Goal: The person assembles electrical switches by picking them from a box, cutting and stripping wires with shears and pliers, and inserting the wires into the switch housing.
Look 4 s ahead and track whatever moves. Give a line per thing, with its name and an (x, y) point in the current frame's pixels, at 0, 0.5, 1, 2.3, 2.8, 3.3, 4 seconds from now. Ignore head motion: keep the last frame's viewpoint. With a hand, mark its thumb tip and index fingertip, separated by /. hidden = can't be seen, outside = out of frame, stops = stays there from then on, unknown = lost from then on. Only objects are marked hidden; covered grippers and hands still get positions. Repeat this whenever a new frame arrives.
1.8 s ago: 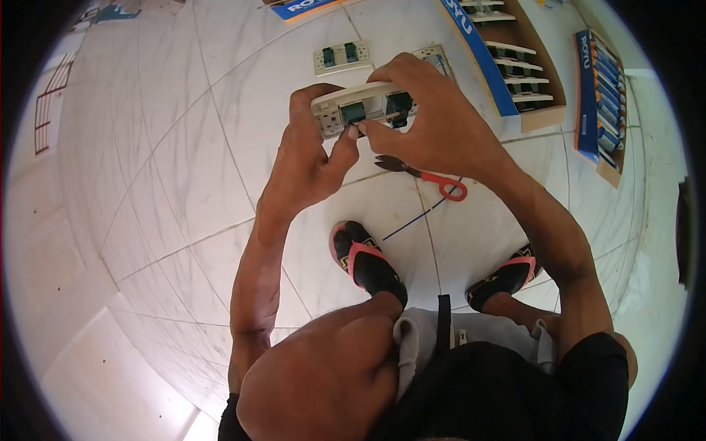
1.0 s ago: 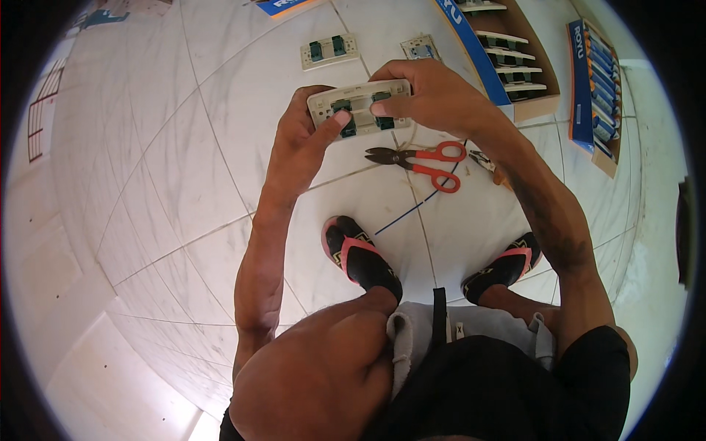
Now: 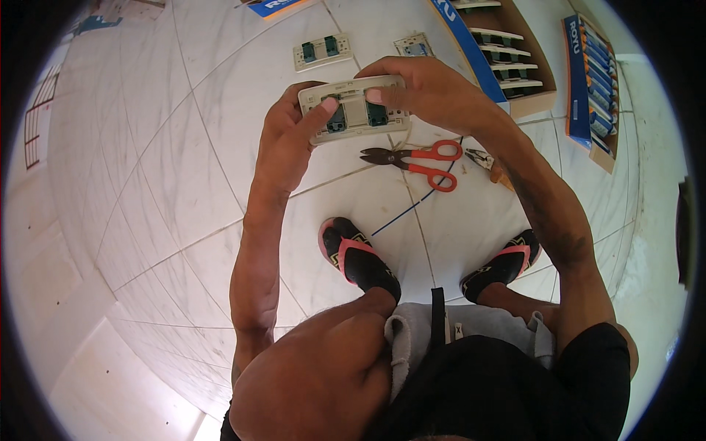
cream switch plate with green modules: (354, 109) (348, 106) (350, 109) (385, 75) (505, 13) (477, 7) (481, 1)
left hand: (329, 99)/(331, 87) (304, 83)/(327, 87) (322, 85)/(330, 88) (348, 45)/(336, 35) (287, 231)/(280, 196) (350, 210)/(346, 189) (352, 203)/(350, 186)
right hand: (367, 98)/(363, 83) (374, 80)/(354, 80) (375, 81)/(357, 81) (439, 60)/(423, 60) (542, 14)/(530, 13) (510, 5)/(505, 2) (513, 3)/(512, 8)

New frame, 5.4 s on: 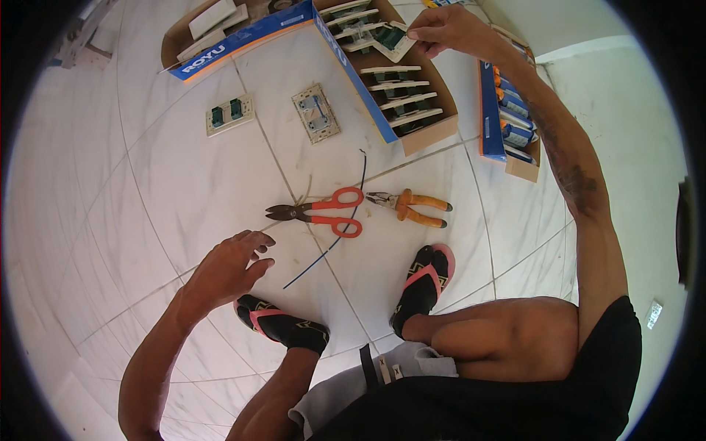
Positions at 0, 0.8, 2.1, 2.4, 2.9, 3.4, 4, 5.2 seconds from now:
cream switch plate with green modules: (386, 40) (379, 46) (383, 57) stops
pair of cream switch plates: (356, 28) (356, 28) (356, 28) (361, 37) (367, 37) (359, 39) (362, 39) (326, 28)
left hand: (268, 264)/(268, 248) (271, 262)/(271, 247) (262, 244)/(260, 231) unknown
right hand: (415, 32)/(418, 39) (408, 37)/(403, 30) (404, 53)/(392, 46) (384, 34)/(373, 25) (372, 19)/(364, 10) (405, 34)/(399, 30) (384, 44)/(374, 34) (324, 10)/(330, 12)

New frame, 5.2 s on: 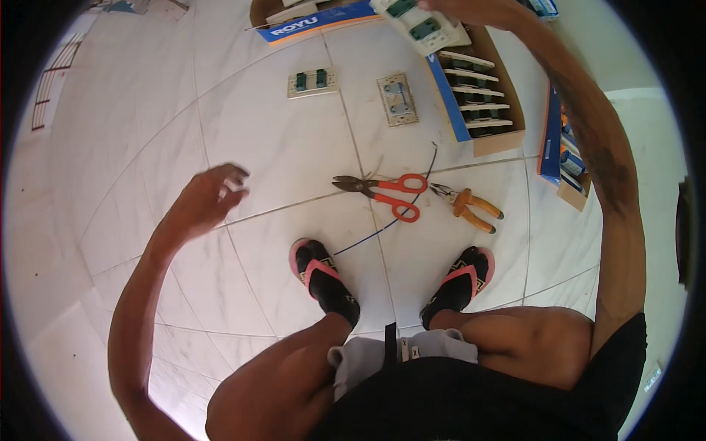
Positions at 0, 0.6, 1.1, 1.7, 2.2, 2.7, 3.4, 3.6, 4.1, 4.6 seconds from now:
cream switch plate with green modules: (312, 82) (313, 84) (246, 135) (286, 151) (307, 152) stops
pair of cream switch plates: (421, 22) (352, 69) (298, 92) (298, 108) stops
red-handled shears: (376, 190) (376, 190) (376, 190) (376, 190) (376, 190) (371, 196) (399, 255) (400, 254) (397, 251) (397, 247)
short white wire: hidden hidden hidden hidden hidden hidden (388, 184) (388, 184) (383, 185) (359, 186)
left hand: (241, 190)/(241, 177) (305, 102)/(304, 74) (227, 144)/(269, 140) (287, 173)/(280, 147) (301, 167)/(300, 139) (327, 181)/(324, 165) (354, 183)/(353, 173) (376, 185)/(375, 177) (369, 182)/(368, 174) (361, 172)/(358, 166)
right hand: (420, 5)/(423, 8) (364, 54)/(371, 68) (317, 77)/(324, 86) (301, 86)/(310, 87) (396, 201)/(395, 188) (395, 212)/(392, 188) (419, 275)/(422, 260) (417, 275)/(423, 259) (418, 271)/(423, 255) (424, 260)/(426, 248)

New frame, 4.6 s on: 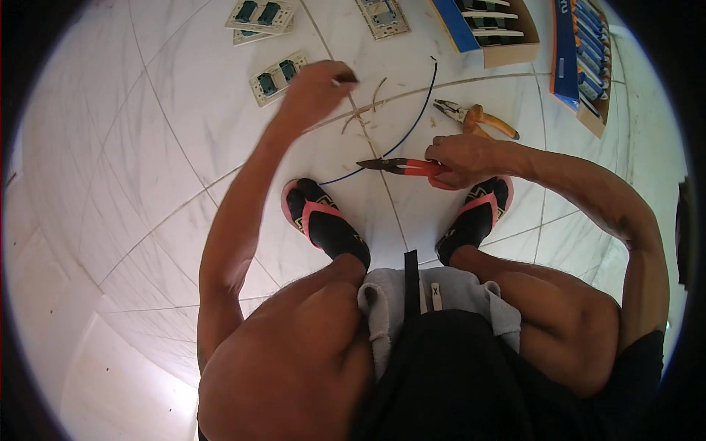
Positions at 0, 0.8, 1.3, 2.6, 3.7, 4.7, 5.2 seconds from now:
red-handled shears: (406, 168) (407, 164) (409, 164) (411, 162) (414, 158) (439, 124) (437, 131)
short white wire: (352, 101) (272, 69) (275, 66) (276, 67) (300, 55) (365, 78) (392, 91)
left hand: (351, 86)/(347, 80) (259, 75)/(261, 72) (258, 71)/(265, 65) (268, 65)/(274, 60) (288, 68)/(290, 64) (356, 103)/(364, 79) (368, 122)/(377, 102)
right hand: (439, 180)/(440, 166) (443, 173)/(445, 160) (452, 169)/(440, 154) (452, 168)/(443, 154) (454, 194)/(449, 164) (456, 211)/(452, 124) (444, 207)/(451, 126)

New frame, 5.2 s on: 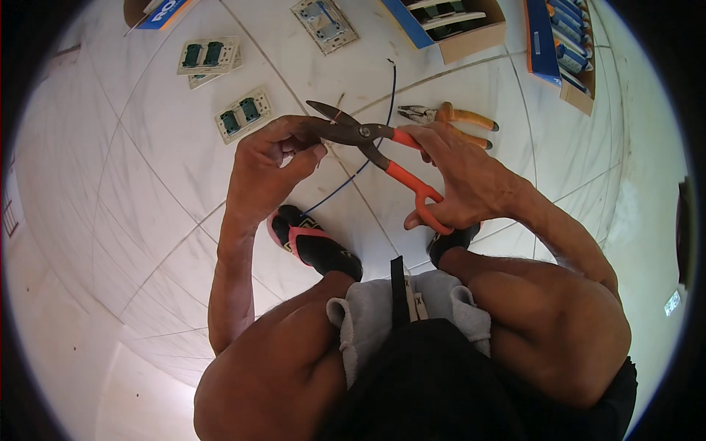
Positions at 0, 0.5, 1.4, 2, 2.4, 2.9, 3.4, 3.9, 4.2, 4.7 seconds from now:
red-handled shears: (390, 149) (384, 152) (382, 158) (381, 162) (383, 162) (382, 161) (386, 164) (385, 160) (392, 168) (391, 181)
short white wire: (334, 117) (328, 122) (332, 128) (326, 141) (325, 145) (321, 143) (325, 150) (325, 142) (324, 155) (320, 163)
left hand: (319, 152)/(325, 129) (312, 147)/(318, 134) (322, 152)/(323, 139) (305, 158)/(315, 149) (306, 162)/(317, 151) (307, 162)/(318, 154) (307, 165)/(324, 152) (310, 158)/(325, 144) (312, 171)/(335, 160) (310, 173)/(335, 172)
right hand: (412, 223)/(413, 135) (404, 217)/(410, 144) (408, 210)/(408, 151) (408, 220)/(405, 151) (412, 216)/(404, 145) (410, 222)/(401, 145) (412, 221)/(405, 145) (413, 213)/(403, 143) (421, 209)/(406, 144) (416, 243)/(398, 175)

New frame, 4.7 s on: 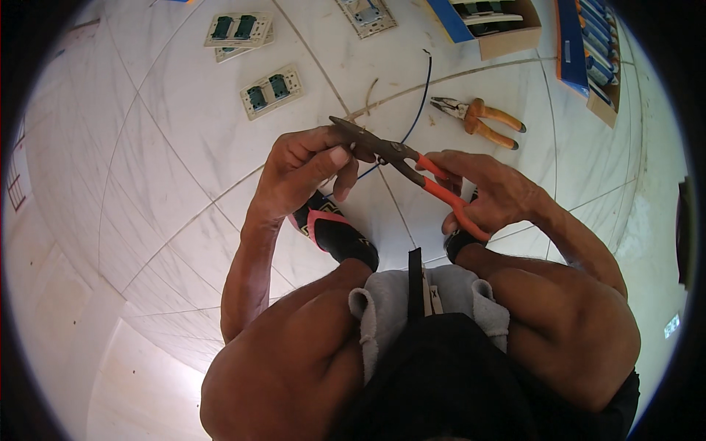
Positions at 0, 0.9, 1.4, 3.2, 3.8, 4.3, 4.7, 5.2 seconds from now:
red-handled shears: (419, 170) (407, 136) (396, 143) stops
short white wire: (353, 143) (335, 116) (336, 118) (255, 69) (255, 70) (259, 71) (269, 70) (314, 118)
left hand: (342, 153)/(367, 155) (331, 124)/(335, 113) (341, 115)/(341, 112) (263, 77)/(263, 71) (263, 79)/(265, 71) (269, 80)/(272, 73) (278, 79)/(279, 73) (314, 113)/(317, 107)
right hand: (442, 234)/(426, 164) (427, 181)/(440, 144) (427, 170)/(424, 143) (457, 125)/(458, 109) (458, 126)/(457, 110) (454, 135)/(452, 118) (424, 171)/(423, 132) (422, 174)/(422, 146)

